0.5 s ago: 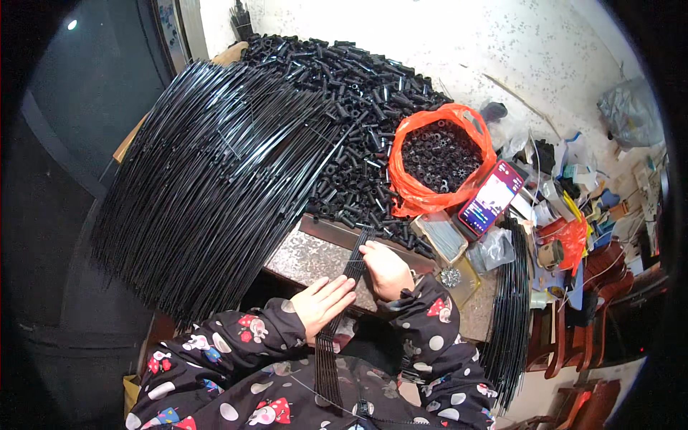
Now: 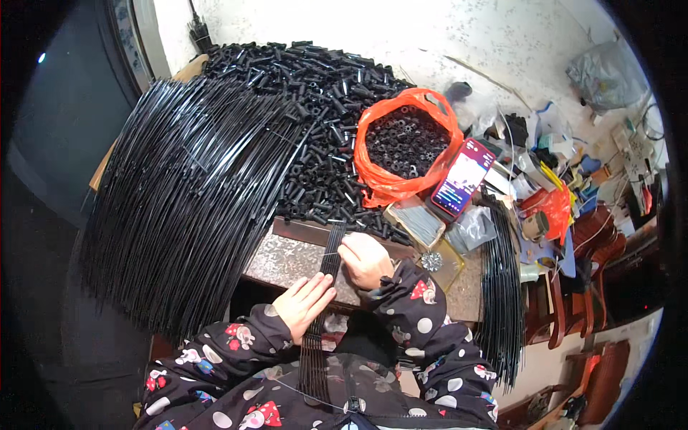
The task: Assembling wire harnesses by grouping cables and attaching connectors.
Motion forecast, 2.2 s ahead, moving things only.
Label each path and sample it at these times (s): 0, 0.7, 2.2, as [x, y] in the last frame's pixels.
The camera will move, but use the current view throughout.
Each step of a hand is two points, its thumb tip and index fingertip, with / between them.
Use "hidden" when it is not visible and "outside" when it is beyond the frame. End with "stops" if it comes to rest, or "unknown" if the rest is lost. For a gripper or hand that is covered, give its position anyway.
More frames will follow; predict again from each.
thin metal pin: [333, 254] hidden [411, 209]
right hand: [345, 260]/[344, 249] [339, 250]/[333, 242] [407, 216]/[416, 215]

